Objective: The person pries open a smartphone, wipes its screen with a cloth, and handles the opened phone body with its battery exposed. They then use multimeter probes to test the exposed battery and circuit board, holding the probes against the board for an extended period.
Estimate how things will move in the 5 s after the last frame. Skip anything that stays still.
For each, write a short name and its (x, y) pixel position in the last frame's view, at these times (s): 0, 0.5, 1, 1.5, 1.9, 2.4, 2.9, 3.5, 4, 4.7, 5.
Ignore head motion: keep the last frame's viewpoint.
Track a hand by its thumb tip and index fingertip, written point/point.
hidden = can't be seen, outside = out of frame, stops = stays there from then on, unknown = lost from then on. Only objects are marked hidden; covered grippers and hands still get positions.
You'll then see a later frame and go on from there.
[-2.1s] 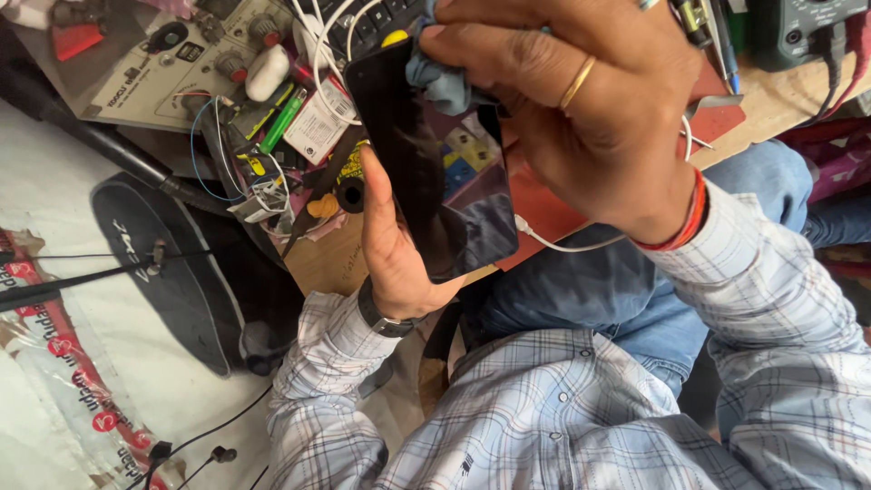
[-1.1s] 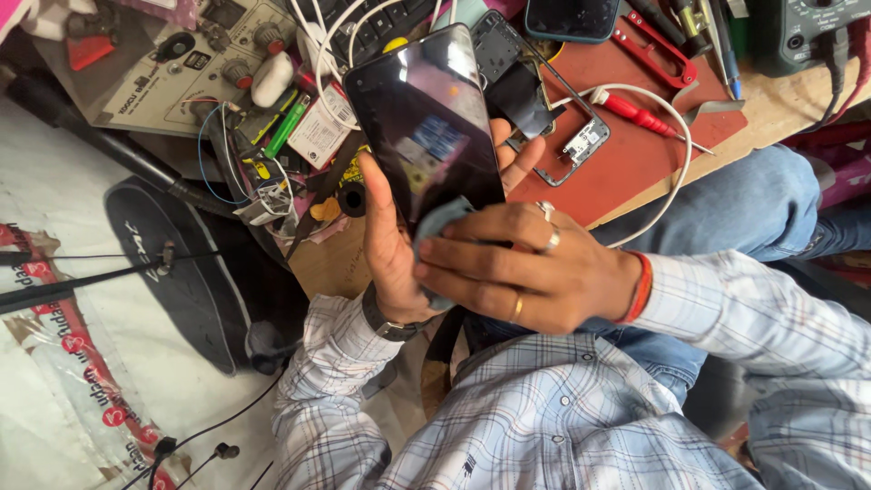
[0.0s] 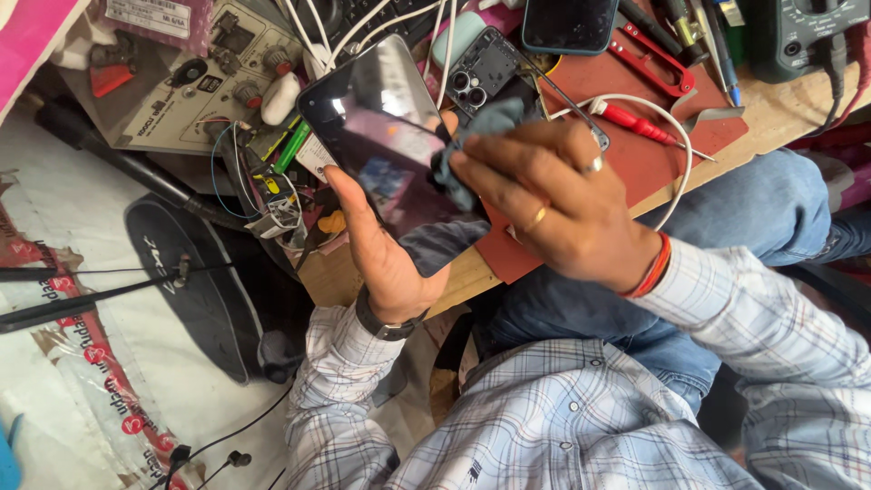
black smartphone with exposed battery: (392, 157) (382, 157) (450, 188) (465, 185) (417, 167) (423, 167) (426, 159) (416, 154) (407, 150) (401, 153) (389, 155)
grey-blue cleaning cloth: (474, 147) (508, 254) (432, 135) (440, 154) (499, 263) (595, 228) (633, 112) (661, 31) hidden hidden hidden
left hand: (330, 181)/(396, 124) (316, 187)/(403, 130) (376, 205)/(438, 142) (385, 187)/(463, 141) (345, 175)/(437, 125) (352, 169)/(444, 120) (357, 165)/(439, 112) (347, 158)/(438, 113) (338, 160)/(426, 112) (332, 167)/(418, 122) (326, 172)/(411, 132)
right hand: (493, 195)/(464, 152) (541, 274)/(502, 258) (459, 194)/(430, 147) (482, 194)/(449, 159) (535, 288)/(500, 259) (625, 214)/(614, 200) (687, 106)/(685, 79) (726, 59)/(716, 26) (688, 51)/(651, 38) (702, 58)/(654, 49) (715, 55)/(662, 49)

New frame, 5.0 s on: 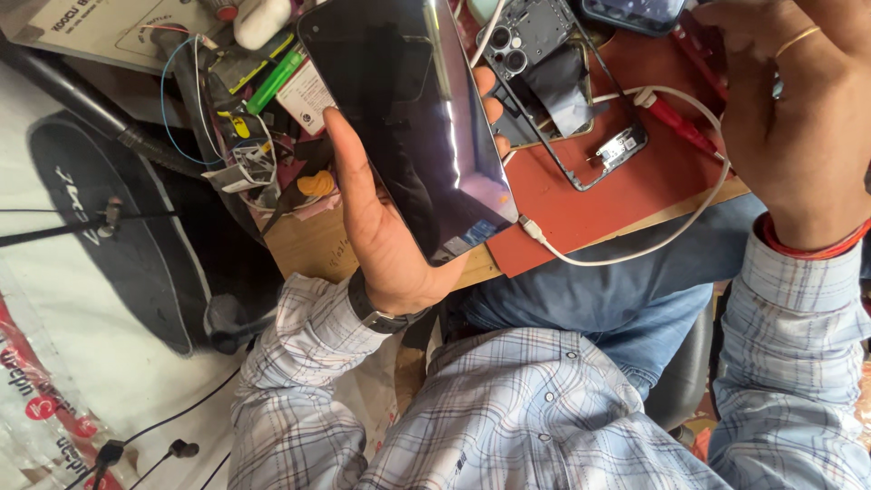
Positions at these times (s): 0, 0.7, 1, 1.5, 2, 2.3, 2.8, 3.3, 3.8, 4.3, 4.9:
black smartphone with exposed battery: (408, 120) (404, 119) (409, 122) (420, 120) (435, 112) (444, 117) (483, 100) (464, 88) (493, 76) (487, 78) (457, 91)
blue-cased smartphone with call screen: (634, 10) (634, 10) (634, 10) outside (640, 168) hidden hidden hidden hidden hidden (611, 346)
left hand: (326, 128)/(439, 96) (318, 129)/(431, 77) (323, 127)/(430, 71) (332, 128)/(448, 68) (350, 102)/(488, 70) (358, 122)/(478, 53) (384, 92)/(505, 33) (371, 62)/(497, 8) (400, 52)/outside (397, 54)/(534, 13) (368, 72)/(501, 34)
right hand: (775, 64)/(727, 47) (728, 7)/outside outside outside (569, 248)/(684, 75) outside outside/(598, 471) outside/(614, 479) outside/(690, 454) outside/(632, 444) (696, 469)/(682, 285)

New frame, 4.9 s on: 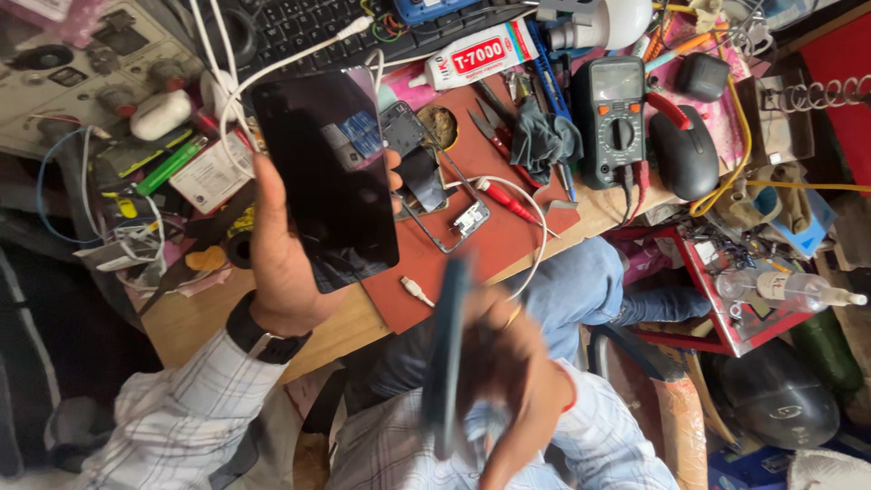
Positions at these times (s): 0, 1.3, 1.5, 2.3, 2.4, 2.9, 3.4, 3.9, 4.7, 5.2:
black smartphone with exposed battery: (327, 177) (337, 208) (354, 206) (348, 201) (345, 206) (343, 233) (326, 240) (354, 218) (429, 187) (450, 183)
blue-cased smartphone with call screen: (448, 357) (584, 255) (582, 248) (566, 240) (575, 236) (598, 154) (578, 122) (564, 120) stops
left hand: (249, 161)/(359, 139) (270, 195)/(375, 182) (285, 200)/(380, 186) (280, 204)/(378, 178) (277, 208)/(377, 181) (274, 236)/(385, 207) (254, 247)/(372, 230) (289, 212)/(397, 193) (362, 180)/(459, 184) (369, 166)/(453, 156)
right hand: (524, 451)/(493, 305) (675, 265)/(532, 194) (665, 247)/(534, 220) (647, 208)/(528, 216) (654, 200)/(539, 212) (675, 126)/(578, 112) (685, 152)/(592, 123) (623, 212)/(623, 166) (499, 251)/(478, 232) (507, 260)/(488, 236)

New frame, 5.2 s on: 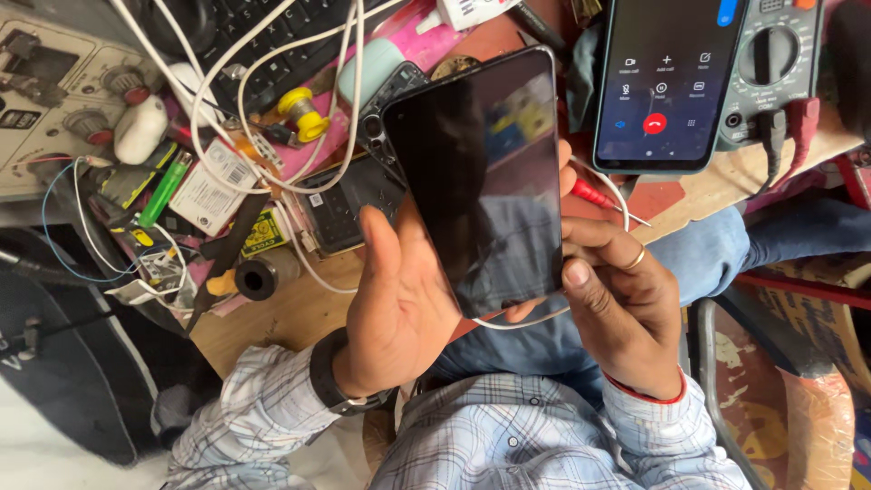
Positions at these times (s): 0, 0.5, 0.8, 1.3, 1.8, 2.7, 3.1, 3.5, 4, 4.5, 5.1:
black smartphone with exposed battery: (483, 180) (488, 182) (481, 184) (474, 192) (473, 208) (476, 218) (399, 229) (437, 232) (382, 231) (398, 276) (432, 295)
white charging cable: (626, 215) (626, 215) (626, 215) (626, 215) (626, 215) (626, 215) (626, 215) (626, 215) (633, 252) (659, 226) (659, 226)
left hand: (345, 205)/(484, 141) (334, 238)/(471, 154) (328, 242)/(470, 159) (311, 257)/(466, 179) (308, 270)/(467, 193) (437, 324)/(448, 165) (455, 330)/(406, 118) (324, 249)/(485, 165) (289, 233)/(437, 172) (331, 264)/(447, 230) (364, 289)/(471, 283)
right hand: (573, 270)/(547, 233) (577, 267)/(551, 226) (570, 266)/(539, 226) (564, 267)/(534, 230) (562, 270)/(530, 236) (565, 287)/(550, 249) (477, 360)/(491, 320) (542, 316)/(569, 293) (528, 348)/(515, 318) (565, 336)/(550, 318) (476, 285)/(484, 270)

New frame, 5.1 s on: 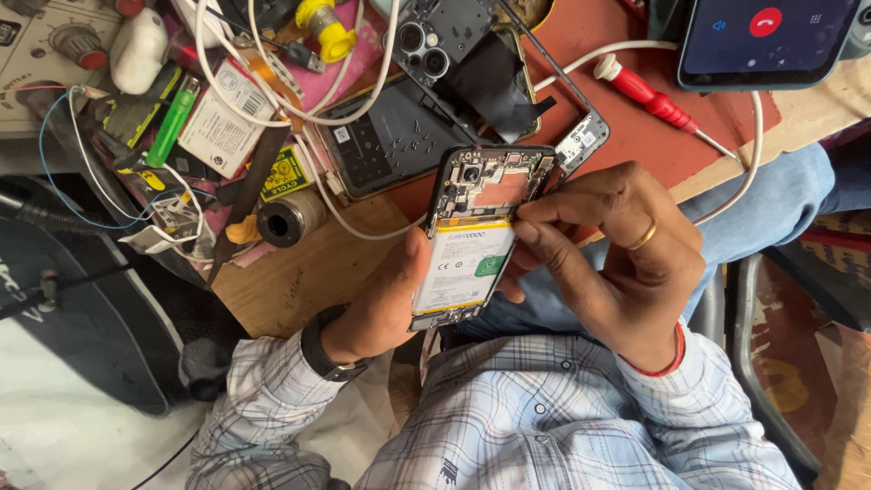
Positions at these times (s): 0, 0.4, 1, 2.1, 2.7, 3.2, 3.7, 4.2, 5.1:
black smartphone with exposed battery: (476, 237) (482, 238) (484, 248) (513, 269) (513, 276) (511, 279) (511, 276) (510, 267) (506, 260)
left hand: (405, 228)/(516, 226) (412, 236)/(519, 212) (416, 261)/(518, 209) (432, 344)/(512, 226) (438, 352)/(512, 230) (450, 358)/(516, 228) (454, 357)/(515, 224) (457, 348)/(511, 220) (447, 341)/(492, 218)
right hand: (528, 226)/(541, 206) (535, 229)/(543, 208) (537, 230)/(550, 214) (535, 247)/(559, 241) (547, 251)/(566, 245) (546, 261)/(573, 237) (546, 262)/(563, 243) (544, 250)/(563, 233) (538, 250)/(561, 236)

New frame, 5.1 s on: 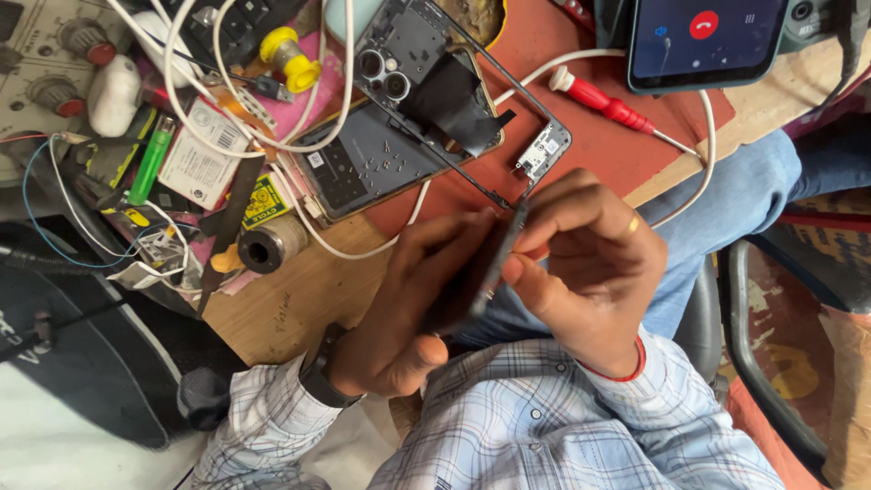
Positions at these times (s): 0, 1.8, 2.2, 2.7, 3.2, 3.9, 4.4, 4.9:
black smartphone with exposed battery: (479, 269) (429, 244) (442, 262) (446, 265) (449, 266) (450, 265) (451, 270) (436, 256)
left hand: (422, 353)/(465, 230) (441, 265)/(437, 188) (446, 287)/(450, 210) (449, 292)/(448, 223) (449, 293)/(454, 219) (452, 294)/(451, 225) (451, 298)/(459, 227) (439, 281)/(436, 215)
right hand: (510, 258)/(532, 242) outside (555, 232)/(578, 222) (546, 238)/(570, 228) (546, 224)/(557, 207) (552, 234)/(576, 223) (554, 228)/(564, 208) (640, 151)/(654, 147)

